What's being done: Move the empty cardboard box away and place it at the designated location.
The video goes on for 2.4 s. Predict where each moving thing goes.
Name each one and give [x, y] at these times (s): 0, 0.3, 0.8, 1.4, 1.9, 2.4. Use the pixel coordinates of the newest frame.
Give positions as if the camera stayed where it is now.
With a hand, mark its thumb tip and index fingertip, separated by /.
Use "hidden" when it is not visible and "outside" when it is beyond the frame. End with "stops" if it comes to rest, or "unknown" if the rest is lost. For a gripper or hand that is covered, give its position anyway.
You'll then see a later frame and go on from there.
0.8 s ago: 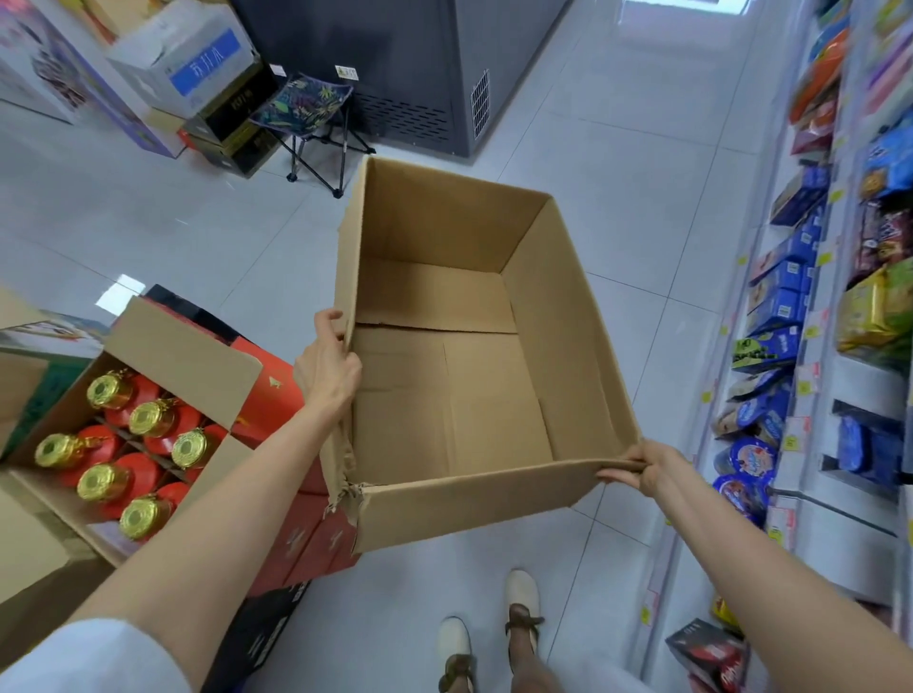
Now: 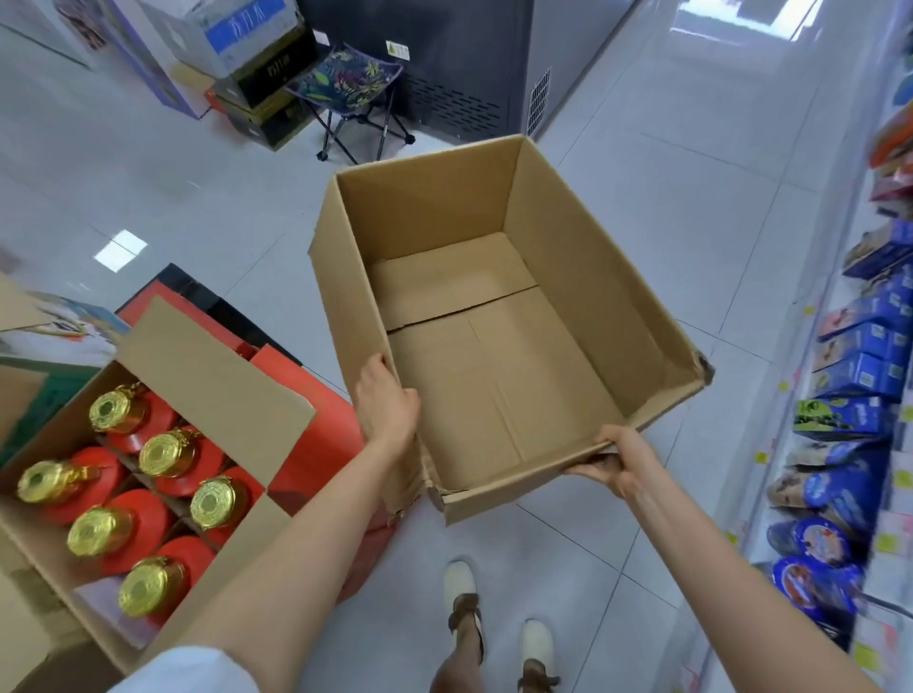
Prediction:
empty brown cardboard box: [499, 329] [466, 292] [468, 266] [408, 329] [425, 350] [411, 355]
left hand: [405, 393]/[382, 361] [426, 398]/[390, 396] [411, 368]/[395, 356] [443, 415]/[437, 399] [427, 450]/[430, 441] [426, 461]/[432, 452]
right hand: [589, 446]/[586, 434] [585, 386]/[588, 374] [505, 374]/[532, 356] [487, 385]/[503, 358] [466, 402]/[489, 383] [444, 416]/[475, 392]

